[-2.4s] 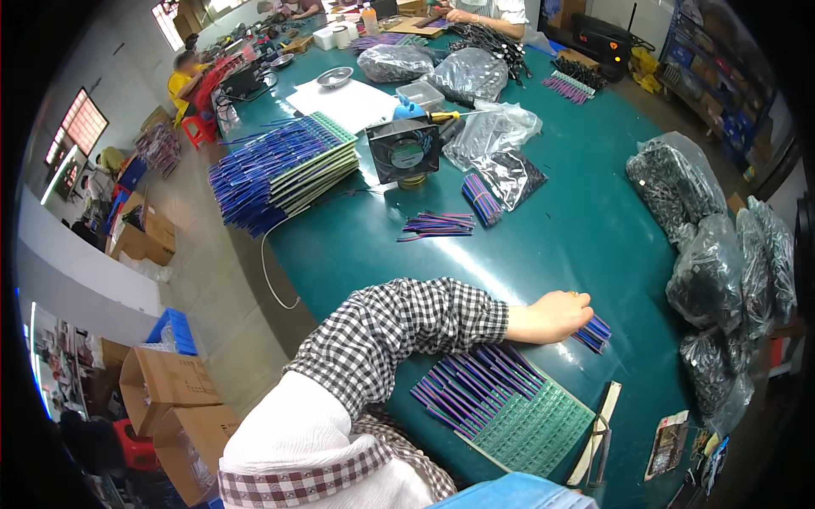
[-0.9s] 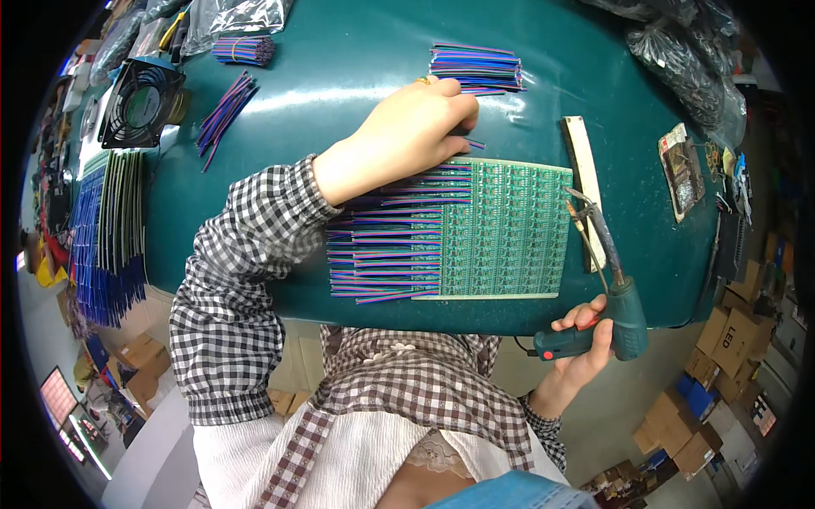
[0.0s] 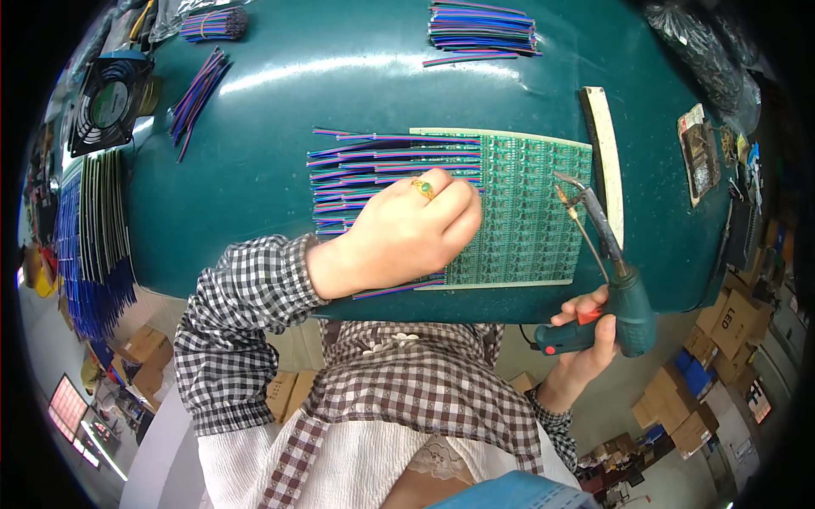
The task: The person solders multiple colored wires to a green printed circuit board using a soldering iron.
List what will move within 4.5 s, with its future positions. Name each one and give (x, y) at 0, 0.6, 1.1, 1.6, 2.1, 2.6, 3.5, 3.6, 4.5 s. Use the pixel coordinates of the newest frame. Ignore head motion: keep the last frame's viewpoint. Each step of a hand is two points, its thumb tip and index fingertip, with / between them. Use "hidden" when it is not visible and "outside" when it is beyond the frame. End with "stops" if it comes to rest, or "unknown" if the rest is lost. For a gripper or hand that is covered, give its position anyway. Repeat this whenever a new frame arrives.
green soldering gun: (625, 293) (596, 296) (580, 296) stops
right hand: (610, 319)/(600, 288) (576, 324)/(568, 299) (555, 326)/(553, 306) (556, 326)/(555, 305) (547, 326)/(548, 304) (544, 324)/(550, 294) stops

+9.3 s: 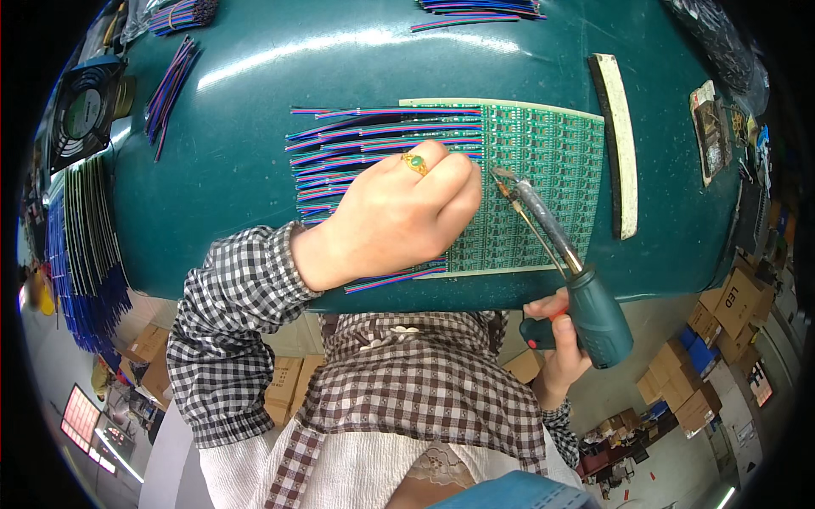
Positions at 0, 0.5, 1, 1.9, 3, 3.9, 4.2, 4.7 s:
green soldering gun: (586, 285) (581, 283) (585, 285) (647, 277) (620, 285) (597, 288) (583, 286) (580, 284)
multicolored ribbon wire: (465, 20) (465, 20) (465, 20) (459, 54) hidden (480, 176) stops
left hand: (442, 200)/(468, 171) (442, 198)/(469, 169) (443, 197)/(469, 172) (428, 58)/(422, 46) (443, 211)/(471, 181) (452, 207)/(475, 185) stops
right hand: (557, 318)/(556, 289) (553, 317)/(556, 285) (553, 317)/(558, 285) (634, 305)/(621, 274) (603, 318)/(595, 282) (569, 324)/(566, 299) (557, 319)/(556, 295) (553, 318)/(555, 293)

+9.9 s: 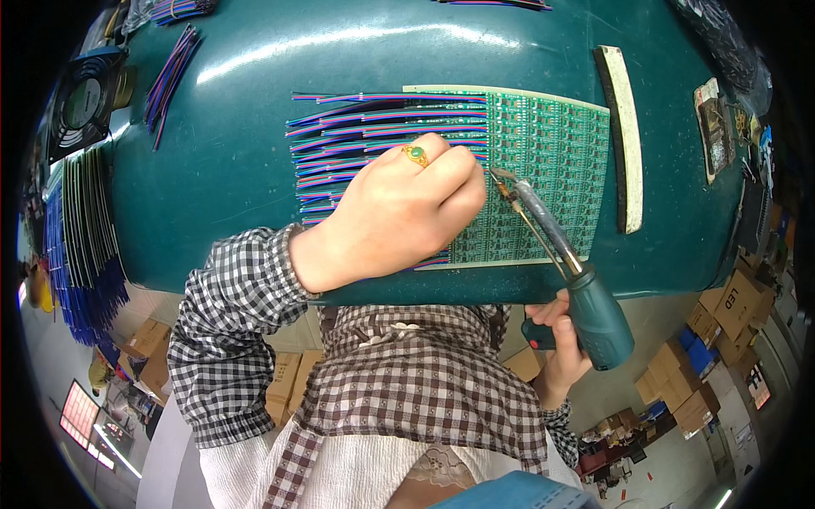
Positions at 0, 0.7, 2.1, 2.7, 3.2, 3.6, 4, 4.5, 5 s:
green soldering gun: (586, 284) (591, 288) (585, 290) (622, 285) (653, 279) (650, 274) (649, 275) (649, 277) (642, 285)
multicolored ribbon wire: hidden hidden hidden hidden hidden (488, 30) (474, 39) (475, 68) (481, 187)
left hand: (449, 200)/(473, 173) (449, 199)/(473, 173) (450, 201)/(475, 170) (448, 196)/(472, 169) (449, 12)/(451, 4) (428, 43)/(444, 33) (451, 49)/(446, 36) (477, 56)/(475, 41) (443, 218)/(476, 186)
right hand: (553, 321)/(561, 285) (558, 324)/(566, 290) (555, 322)/(558, 293) (597, 315)/(589, 288) (641, 305)/(625, 275) (637, 299)/(623, 271) (634, 303)/(620, 275) (635, 306)/(621, 277) (627, 318)/(613, 286)

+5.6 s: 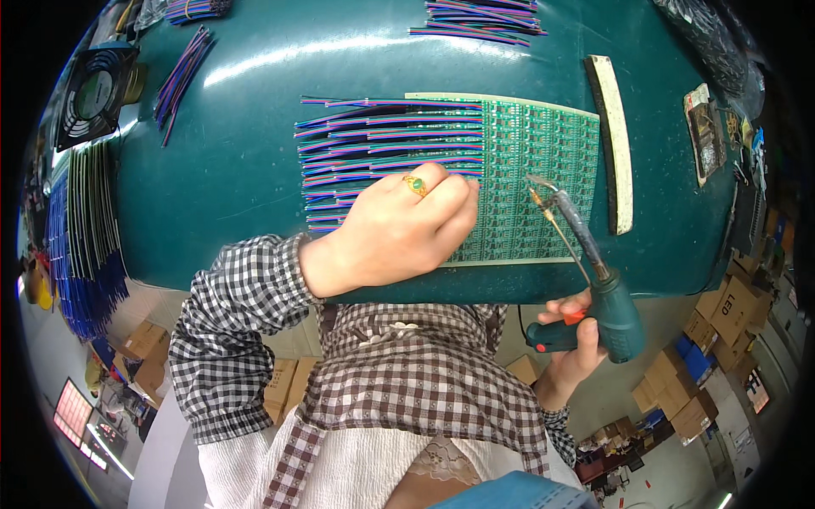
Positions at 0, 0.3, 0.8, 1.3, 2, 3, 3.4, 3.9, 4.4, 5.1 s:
green soldering gun: (609, 290) (589, 294) (579, 293) (574, 293) (576, 293) (575, 293) (589, 296) (581, 293) stops
right hand: (589, 321)/(581, 292) (563, 325)/(558, 305) (550, 324)/(551, 301) (544, 322)/(546, 298) (546, 323)/(548, 299) (544, 321)/(549, 292) (556, 327)/(564, 294) (552, 324)/(553, 301) (550, 323)/(554, 291) (548, 322)/(550, 293)

